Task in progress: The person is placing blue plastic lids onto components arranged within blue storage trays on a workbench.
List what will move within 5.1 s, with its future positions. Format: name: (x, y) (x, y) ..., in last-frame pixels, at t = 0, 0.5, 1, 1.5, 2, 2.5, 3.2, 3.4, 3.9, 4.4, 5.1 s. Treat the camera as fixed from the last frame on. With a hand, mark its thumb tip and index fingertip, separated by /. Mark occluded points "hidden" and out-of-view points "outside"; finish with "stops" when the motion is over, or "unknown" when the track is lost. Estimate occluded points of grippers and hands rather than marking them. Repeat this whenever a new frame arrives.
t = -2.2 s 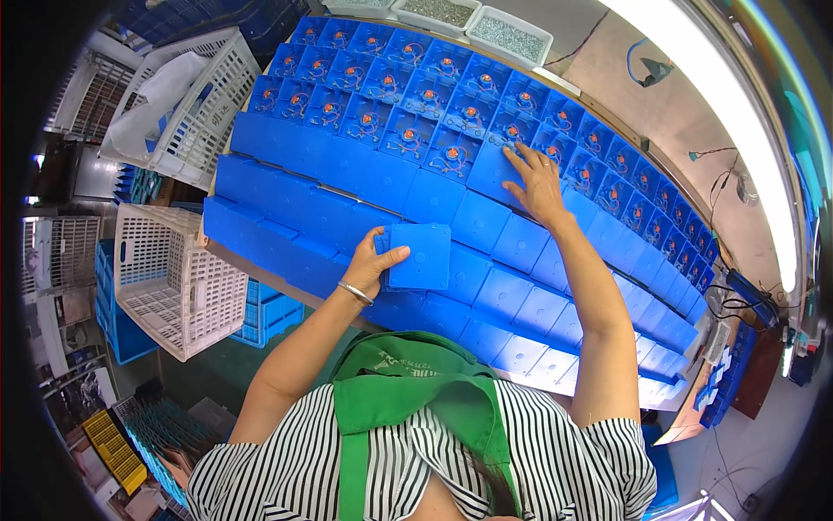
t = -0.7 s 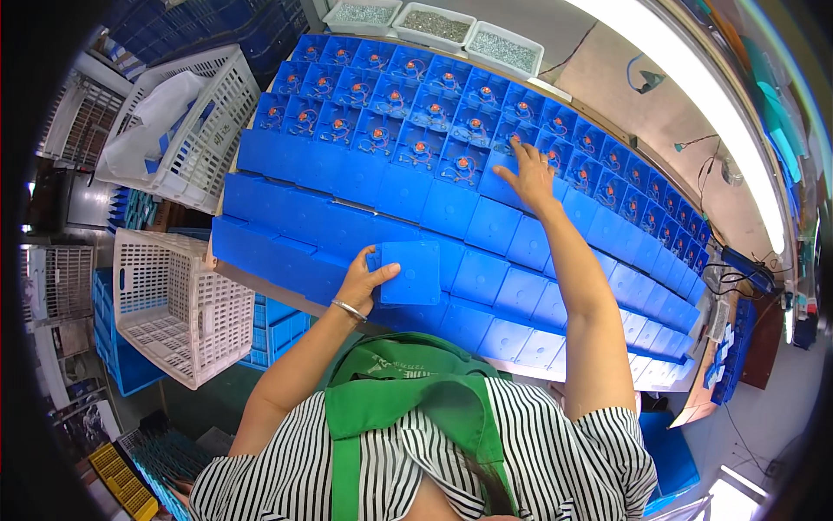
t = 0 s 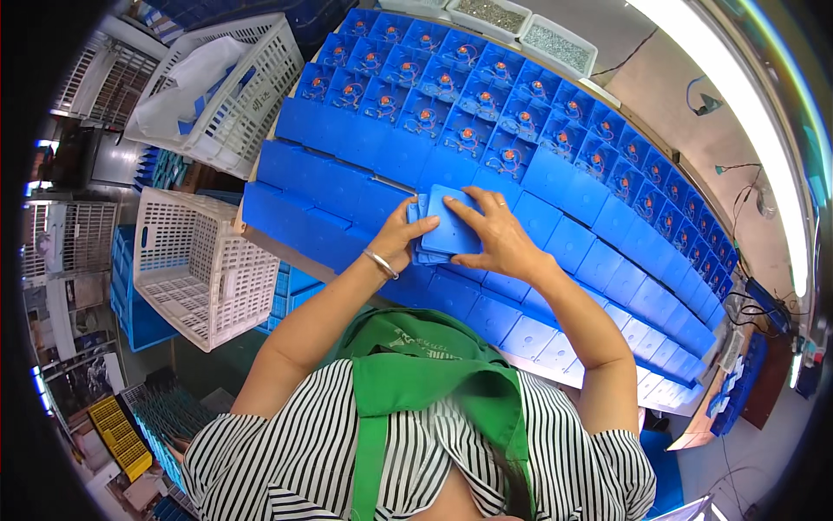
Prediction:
stack of blue lids: (440, 229) (428, 235) (413, 210) (404, 207) (400, 210) (395, 213) (370, 210) (367, 205) (358, 196) (353, 194) (346, 198)
blue square lid: (452, 219) (435, 225) (453, 185) (510, 155) (508, 154) (507, 147) stops
blue square lid: hidden hidden hidden (408, 197) (404, 202) (404, 205) (470, 135) (471, 134) (459, 126) stops
blue square lid: hidden hidden hidden hidden hidden hidden (372, 204) (369, 199) (380, 176) (360, 187) (429, 119)
left hand: (436, 216)/(430, 199) (395, 217)/(438, 205) (393, 203)/(431, 179) (378, 207)/(421, 189) (376, 210)/(419, 193) (373, 208)/(410, 185) (349, 207)/(381, 180) (345, 202)/(379, 176) (342, 189)/(376, 169) (334, 189)/(368, 165) (326, 193)/(358, 169)
right hand: (459, 266)/(448, 204) (442, 271)/(432, 210) (465, 225)/(463, 167) (514, 185)/(516, 147) (513, 184)/(515, 146) (431, 242)/(406, 191) (482, 167)/(482, 129) (480, 161)/(480, 125) (388, 227)/(368, 167) (383, 218)/(359, 180) (445, 152)/(440, 113)

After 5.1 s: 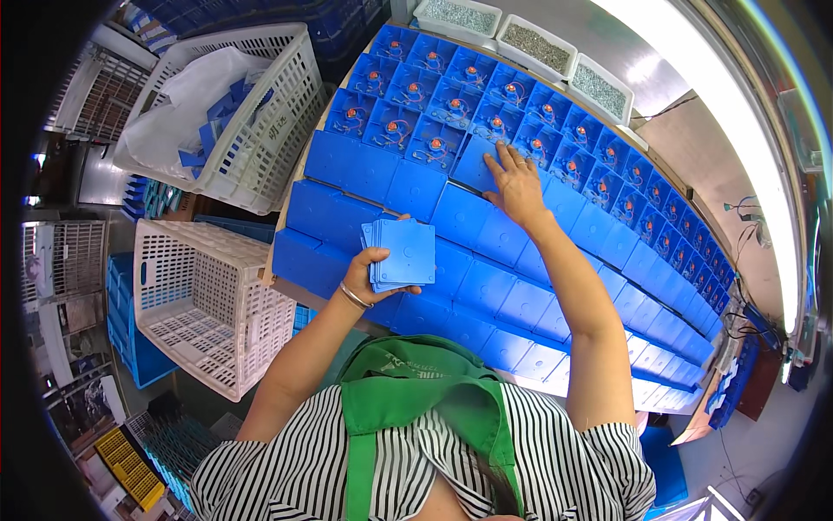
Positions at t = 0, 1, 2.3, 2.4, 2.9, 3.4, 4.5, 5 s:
stack of blue lids: (401, 254) (379, 249) (383, 253) (384, 249) (359, 241) (374, 225) (349, 226) (357, 227)
blue square lid: (407, 251) (394, 252) (392, 252) (394, 247) (379, 243) (394, 229) (451, 153) (446, 148)
left hand: (382, 252)/(408, 219) (359, 246)/(389, 216) (364, 249)/(393, 219) (366, 244)/(397, 215) (339, 235)/(373, 207) (357, 216)/(390, 199) (327, 218)/(364, 195) (335, 219)/(372, 196)
right hand: (489, 197)/(486, 156) (489, 196)/(488, 152) (488, 186)/(486, 156) (487, 184)/(485, 155) (493, 165)/(504, 148) (390, 265)/(388, 204) (449, 174)/(449, 132) (503, 188)/(509, 152)

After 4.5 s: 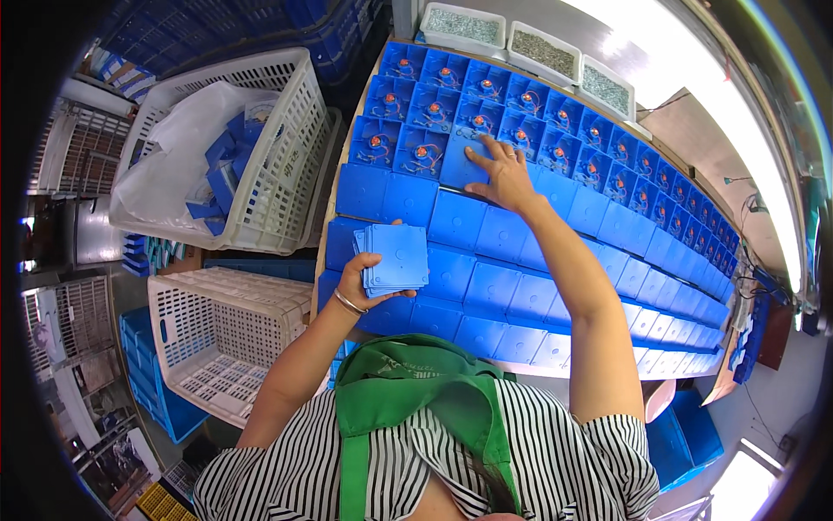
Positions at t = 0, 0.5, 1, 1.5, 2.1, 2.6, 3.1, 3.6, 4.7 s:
stack of blue lids: (394, 259) (405, 260) (398, 247) (369, 256) (346, 251) (332, 228) (318, 225) (311, 225) (313, 200)
blue square lid: (400, 255) (409, 257) (409, 242) (428, 148) (427, 152) (369, 180) (369, 180) hidden hidden
blue square lid: hidden hidden hidden (368, 252) (341, 245) (324, 221) (308, 218) (376, 142) hidden
blue square lid: hidden hidden hidden hidden hidden hidden hidden (307, 221) (355, 137)
left hand: (373, 256)/(401, 225) (384, 256)/(412, 225) (382, 242)/(406, 218) (351, 254)/(378, 218) (324, 247)/(357, 212) (317, 225)/(348, 194) (303, 225)/(328, 187) (294, 224)/(322, 190) (291, 199)/(321, 164)
right hand: (477, 190)/(472, 148) (528, 196)/(528, 159) (424, 279)/(403, 231) (434, 169)/(428, 129) (431, 179)/(421, 142) (362, 255)/(344, 206) (353, 250)/(335, 202) (402, 170)/(395, 132) (382, 168)/(373, 124)

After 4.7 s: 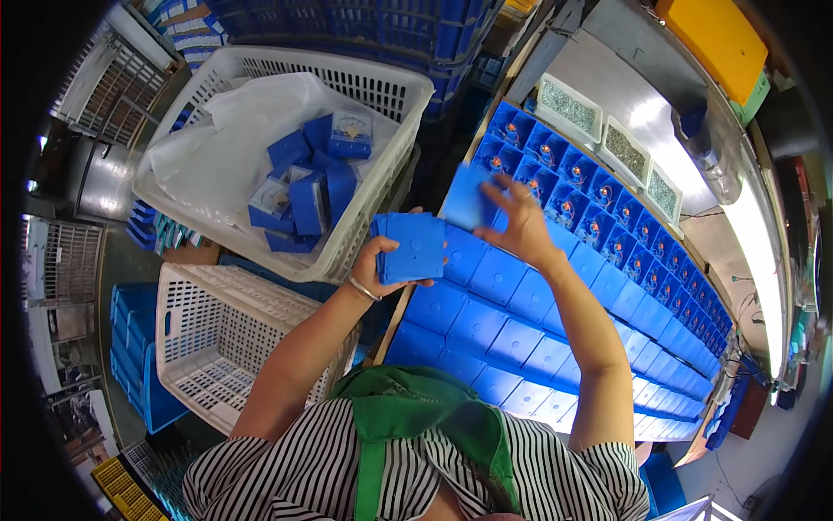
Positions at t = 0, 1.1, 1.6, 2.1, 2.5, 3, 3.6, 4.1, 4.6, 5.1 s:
stack of blue lids: (411, 249) (429, 242) (441, 256) (436, 260) (444, 263) (474, 269) (465, 279) (492, 286) (520, 292) (529, 300)
blue square lid: (469, 197) (498, 161) stops
blue square lid: (415, 246) (435, 239) (542, 180) (530, 181) stops
blue square lid: hidden hidden (447, 255) (443, 258) (450, 261) (518, 247) (559, 202) (559, 202) (572, 208) (572, 208)
blue square lid: hidden hidden hidden hidden hidden hidden (482, 281) (510, 289) (546, 299) (589, 257)
left hand: (393, 244)/(422, 211) (413, 235)/(438, 205) (430, 247)/(457, 220) (424, 250)/(448, 225) (431, 256)/(455, 226) (467, 261)/(481, 231) (459, 272)/(475, 244) (483, 285)/(499, 250) (518, 288)/(524, 258) (524, 298)/(537, 279)
right hand: (481, 233)/(486, 188) (489, 187)/(500, 145) (532, 210)/(545, 173) (529, 210)/(533, 175) (532, 208)/(534, 175) (523, 284)/(521, 240) (560, 230)/(565, 196) (563, 225)/(563, 194) (551, 305)/(548, 262) (583, 277)/(590, 236)

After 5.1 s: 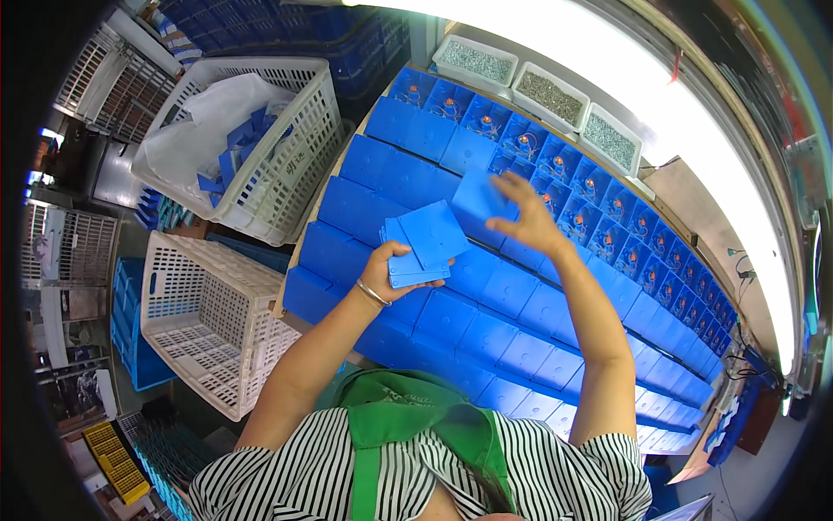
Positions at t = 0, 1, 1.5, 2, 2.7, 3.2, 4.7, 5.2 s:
stack of blue lids: (419, 250) (409, 261) (422, 261) (454, 276) (443, 280) (440, 282) (482, 291) (503, 278)
blue square lid: (479, 197) (510, 175) stops
blue square lid: (433, 234) (426, 245) (439, 246) (502, 228) (540, 195) hidden (546, 198) (546, 198)
blue square lid: hidden hidden hidden (457, 273) (446, 278) (442, 279) (569, 214) (516, 255)
left hand: (404, 243)/(436, 231) (390, 254)/(425, 236) (407, 254)/(441, 237) (443, 267)/(472, 252) (436, 272)/(458, 251) (431, 275)/(456, 252) (478, 278)/(495, 258) (517, 265)/(522, 251)
right hand: (490, 227)/(494, 181) (515, 205)/(515, 167) (476, 231)/(473, 185) (507, 263)/(504, 222) (539, 221)/(545, 186) (514, 202)/(518, 172) (579, 244)/(581, 211) (529, 294)/(540, 245)

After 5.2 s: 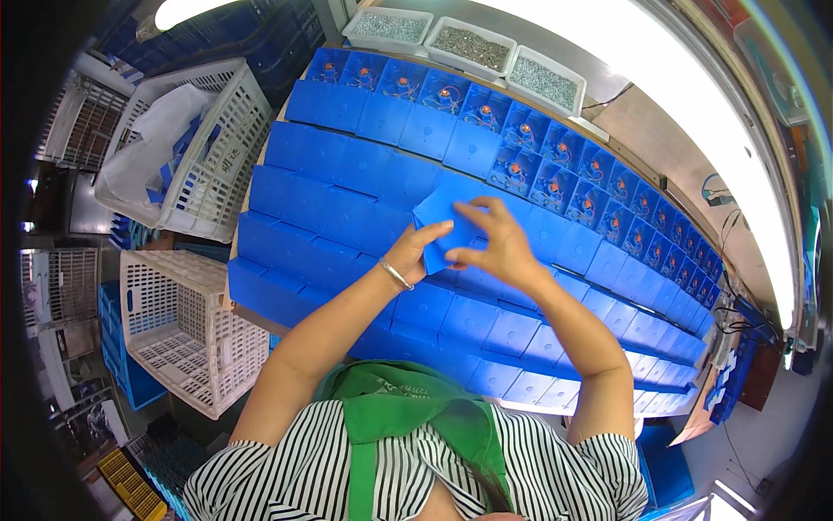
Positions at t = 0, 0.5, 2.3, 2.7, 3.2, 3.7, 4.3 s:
stack of blue lids: (433, 241) (438, 260) (462, 272) (483, 272) (481, 282) (471, 287) (471, 288)
blue square lid: (444, 215) (456, 233) (510, 163) stops
blue square lid: hidden hidden (487, 263) (500, 254) (552, 191) (546, 183) (544, 183)
left hand: (444, 225)/(453, 210) (442, 243)/(466, 241) (467, 268)/(479, 247) (498, 268)/(495, 241) (479, 276)/(492, 249) (469, 283)/(482, 256) (470, 282)/(481, 258)
right hand: (458, 254)/(466, 199) (472, 278)/(464, 228) (508, 290)/(491, 248) (513, 292)/(523, 243) (555, 227)/(563, 186) (553, 212)/(551, 176) (554, 210)/(551, 178)

